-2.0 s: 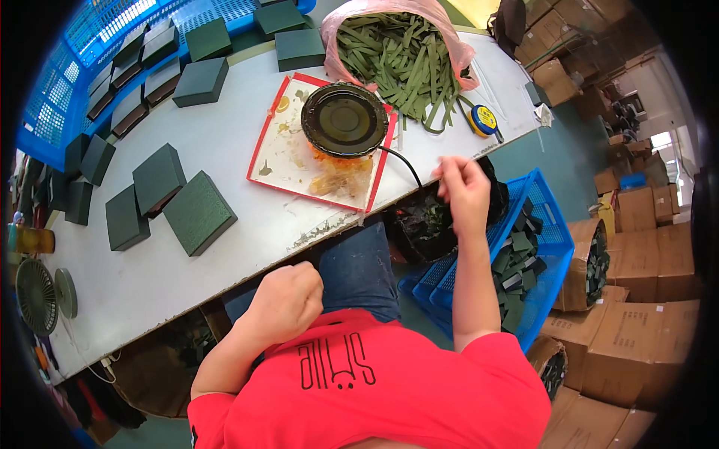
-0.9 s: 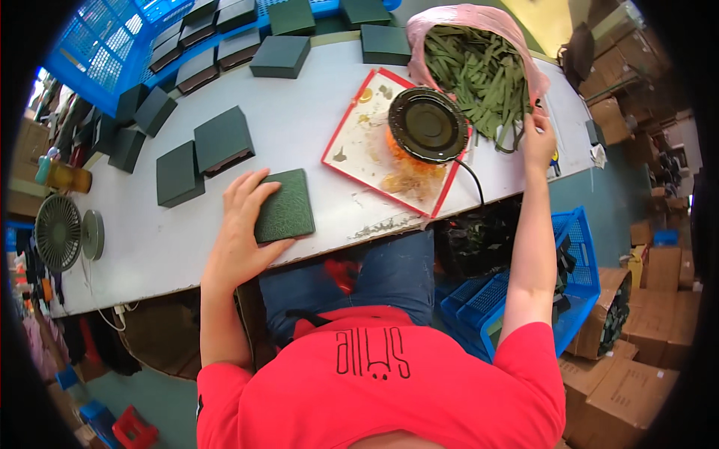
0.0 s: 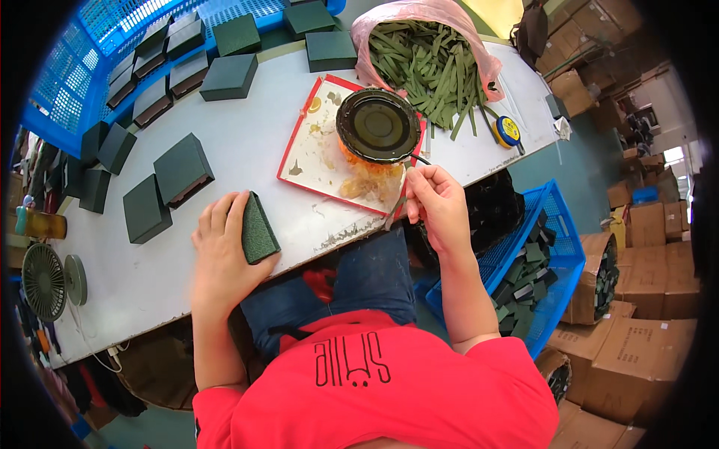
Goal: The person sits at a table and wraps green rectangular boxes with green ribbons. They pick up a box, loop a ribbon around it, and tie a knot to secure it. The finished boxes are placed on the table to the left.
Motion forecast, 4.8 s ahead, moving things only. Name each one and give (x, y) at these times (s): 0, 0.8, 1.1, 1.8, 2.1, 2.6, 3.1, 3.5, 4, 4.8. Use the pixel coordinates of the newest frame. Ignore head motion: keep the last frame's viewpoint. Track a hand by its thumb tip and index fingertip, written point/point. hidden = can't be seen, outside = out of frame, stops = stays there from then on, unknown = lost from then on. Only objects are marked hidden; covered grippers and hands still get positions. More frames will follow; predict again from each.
dark green textured box: (254, 229) (257, 228) (279, 252) (299, 260) (305, 264) (289, 243) (303, 250) (295, 244) (307, 253) (267, 262)
olive green ribbon: (399, 202) (399, 201) (356, 248) (319, 287) (329, 293) (325, 258) (336, 257) (326, 256) (343, 263) (352, 245)
left hand: (265, 257)/(246, 196) (276, 258)/(243, 193) (299, 286)/(277, 202) (317, 300)/(303, 211) (316, 294)/(312, 222) (307, 276)/(285, 196) (312, 278)/(304, 206) (310, 274)/(292, 203) (326, 284)/(300, 207) (281, 296)/(254, 222)
right hand: (413, 172)/(409, 177) (411, 164)/(413, 173) (362, 246)/(367, 248) (319, 282)/(334, 284) (322, 283)/(335, 288) (349, 282)/(347, 284) (330, 265)/(335, 252) (372, 219)/(351, 219) (349, 258)/(333, 269) (420, 199)/(404, 189)

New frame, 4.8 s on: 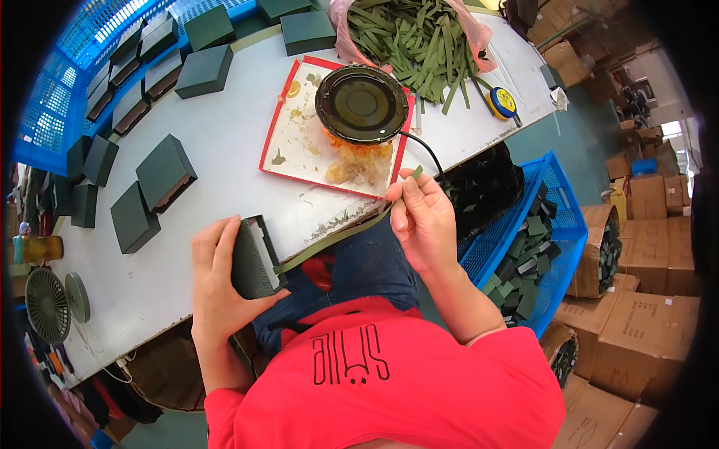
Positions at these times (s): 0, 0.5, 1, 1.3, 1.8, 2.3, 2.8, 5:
dark green textured box: (256, 258) (295, 256) (292, 254) (290, 253) (300, 264) (306, 267) (300, 264) (225, 247)
olive green ribbon: (343, 233) (353, 225) (358, 228) (355, 244) (354, 290) (335, 280) (354, 260) (221, 160)
left hand: (276, 292)/(238, 219) (315, 291)/(291, 214) unknown
right hand: (412, 180)/(395, 169) (394, 145)/(385, 156) (390, 141)/(386, 153) (394, 170)/(389, 183) (331, 238)/(341, 250) (327, 240)/(340, 252) (349, 213)/(344, 210) (453, 113)/(452, 107)

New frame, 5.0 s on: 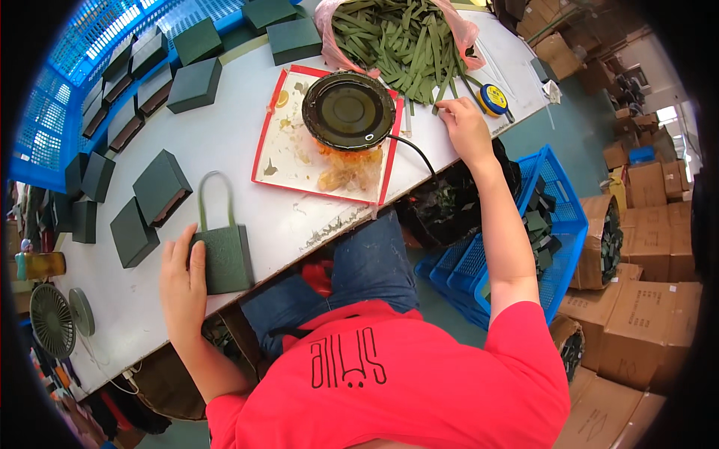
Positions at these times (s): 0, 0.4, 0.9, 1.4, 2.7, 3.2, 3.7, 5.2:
dark green textured box: (222, 259) (186, 243) (221, 254) (227, 253) (312, 307) (348, 314) (241, 250) (276, 261)
olive green ribbon: (213, 174) (216, 213) (223, 264) (227, 259) (277, 282) (333, 307) (246, 252) (268, 269)
olive green ribbon: hidden hidden hidden hidden (348, 235) (374, 239) (377, 167) (305, 282)
olive green ribbon: (453, 85) (453, 85) (457, 101) (460, 117) stops
left hand: (211, 253)/(194, 230) (193, 260)/(182, 279) (240, 283)/(222, 225) (246, 279)/(221, 222) (255, 302)/(356, 242) (344, 366)/(374, 263) (271, 274)/(232, 207) (301, 294)/(275, 212)
right hand: (443, 113)/(441, 106) (444, 118)/(444, 108) (461, 124)/(469, 123) (470, 126)/(478, 135) (396, 306)/(392, 302) (376, 212)/(364, 211) (381, 159)/(374, 166) (305, 278)/(321, 284)

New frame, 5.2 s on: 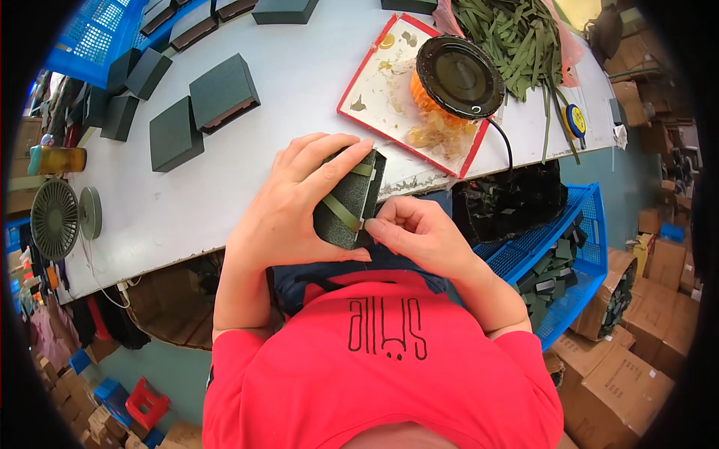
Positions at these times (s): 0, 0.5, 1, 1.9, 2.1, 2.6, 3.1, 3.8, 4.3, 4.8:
dark green textured box: (347, 200) (358, 206) (340, 183) (325, 195) (323, 194) (357, 200) (359, 207) (363, 218) (364, 225) (359, 215)
olive green ribbon: (335, 207) (348, 215) (330, 196) (305, 209) (304, 208) (344, 212) (345, 218) (348, 228) (356, 233) (343, 223)
olive green ribbon: (367, 232) (376, 237) (379, 205) (415, 196) (412, 192) (417, 188) (421, 188) (398, 258) (385, 246) (404, 227)
left hand: (358, 244)/(368, 147) (363, 250)/(380, 160) (356, 227)/(350, 131) (334, 242)/(318, 145) (332, 240)/(317, 146) (360, 245)/(367, 156) unknown
right hand: (370, 227)/(382, 239) (364, 229)/(382, 243) (423, 206)/(411, 200) (494, 172)/(475, 156) (497, 164)/(482, 151) (485, 124)/(473, 135) (485, 125)/(481, 138) (394, 194)/(399, 207) (387, 199)/(395, 217) (402, 184)/(389, 189)

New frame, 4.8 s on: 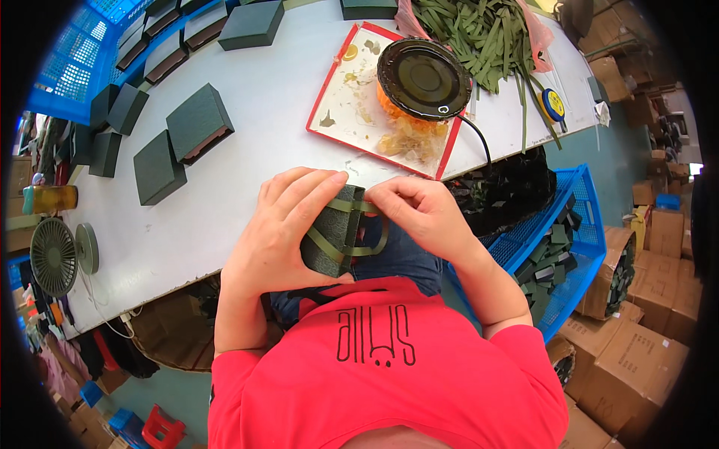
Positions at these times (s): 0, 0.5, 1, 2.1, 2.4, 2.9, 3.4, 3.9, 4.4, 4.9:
dark green textured box: (333, 231) (330, 225) (328, 225) (137, 274) stops
dark green textured box: (158, 168) (158, 168) (158, 168) (162, 163) (179, 172) (193, 172) (199, 181) (287, 223) (275, 166) (276, 168)
dark green textured box: (200, 122) (200, 122) (200, 122) (200, 122) (229, 152) (230, 98) stops
olive green ribbon: (319, 240) (320, 236) (316, 238) (128, 273) stops
olive green ribbon: (384, 236) (396, 223) (383, 200) (136, 204) stops
olive green ribbon: (543, 113) (543, 113) (543, 113) (543, 113) (542, 115) (532, 122) (514, 135) (478, 162) (463, 131) (453, 128)
left hand: (346, 271)/(343, 177) (344, 267)/(337, 173) (347, 266)/(335, 171) (164, 165)/(142, 148) (180, 179)/(158, 151) (205, 202)/(164, 163) (215, 194)/(183, 165) (302, 263)/(281, 170) (283, 196)/(254, 130) (285, 199)/(256, 132)
right hand: (376, 195)/(366, 200) (410, 170)/(391, 168) (368, 231)/(375, 242) (555, 149)/(545, 150) (560, 145)/(551, 147) (624, 182)/(619, 170) (493, 174)/(487, 173) (476, 163)/(470, 163) (468, 128)/(458, 130) (454, 120)/(449, 125)

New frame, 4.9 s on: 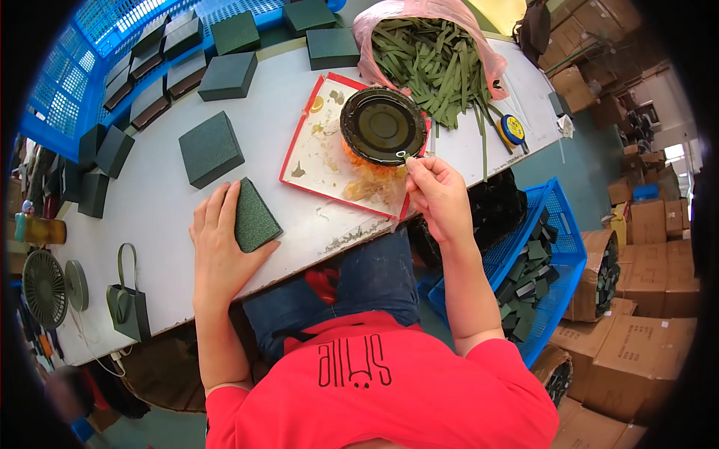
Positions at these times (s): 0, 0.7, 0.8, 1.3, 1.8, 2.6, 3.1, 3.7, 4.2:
dark green textured box: (254, 217) (261, 226) (276, 238) (288, 262) (301, 269) (271, 251) (295, 261) (292, 244) (285, 253)
olive green ribbon: (408, 172) (399, 196) (371, 222) (318, 286) (331, 282) (315, 263) (329, 266) (333, 255) (359, 240)
left hand: (264, 245)/(235, 183) (277, 256)/(251, 188) (294, 270)/(273, 195) (315, 295)/(305, 212) (310, 291)/(320, 227) (292, 279)/(282, 208) (309, 287)/(308, 219) (307, 271)/(293, 203) (293, 285)/(272, 218)
right hand: (413, 161)/(409, 165) (408, 189)/(410, 195) (384, 218)/(387, 222) (328, 278)/(342, 281) (329, 284)/(338, 291) (421, 225)/(418, 234) (325, 271)/(335, 276) (353, 279)/(345, 288) (412, 211)/(392, 199)

